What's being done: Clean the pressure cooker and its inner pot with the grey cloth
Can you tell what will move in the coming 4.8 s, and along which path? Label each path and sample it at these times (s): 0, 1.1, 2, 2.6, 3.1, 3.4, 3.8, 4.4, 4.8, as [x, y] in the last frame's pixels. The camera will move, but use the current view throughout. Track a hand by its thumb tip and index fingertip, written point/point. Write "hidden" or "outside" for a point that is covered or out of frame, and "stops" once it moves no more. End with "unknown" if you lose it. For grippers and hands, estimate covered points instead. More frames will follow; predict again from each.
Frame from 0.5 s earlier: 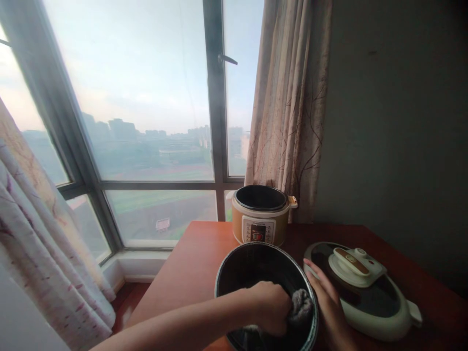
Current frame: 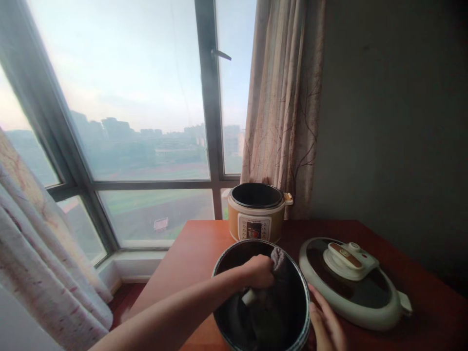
grey cloth: [276, 261] [291, 290] [274, 262] [266, 248] [283, 304] [271, 309] [289, 285] [289, 292] [282, 308]
black inner pot: [261, 295] [261, 291] [262, 287] [263, 287] [262, 284] [258, 285] [256, 282] [257, 285] [263, 287]
left hand: [270, 285]/[269, 278] [273, 310]/[273, 299] unknown
right hand: [311, 301]/[305, 287] [303, 264]/[295, 259] [294, 246]/[287, 243] [303, 283]/[300, 271] [303, 268]/[296, 259] [298, 265]/[291, 256] [298, 267]/[291, 258] [297, 262]/[289, 254] [295, 250]/[288, 246]

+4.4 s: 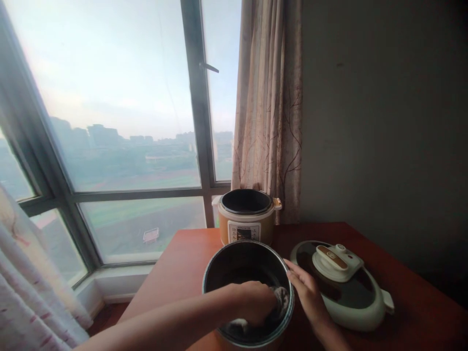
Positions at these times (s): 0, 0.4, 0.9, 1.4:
grey cloth: [280, 300] [272, 318] [271, 277] hidden
left hand: [260, 327]/[264, 321] [245, 330]/[244, 337] [263, 298]/[261, 289] unknown
right hand: [286, 268]/[279, 260] [284, 256]/[278, 252] [299, 288]/[299, 275] [297, 283]/[295, 270]

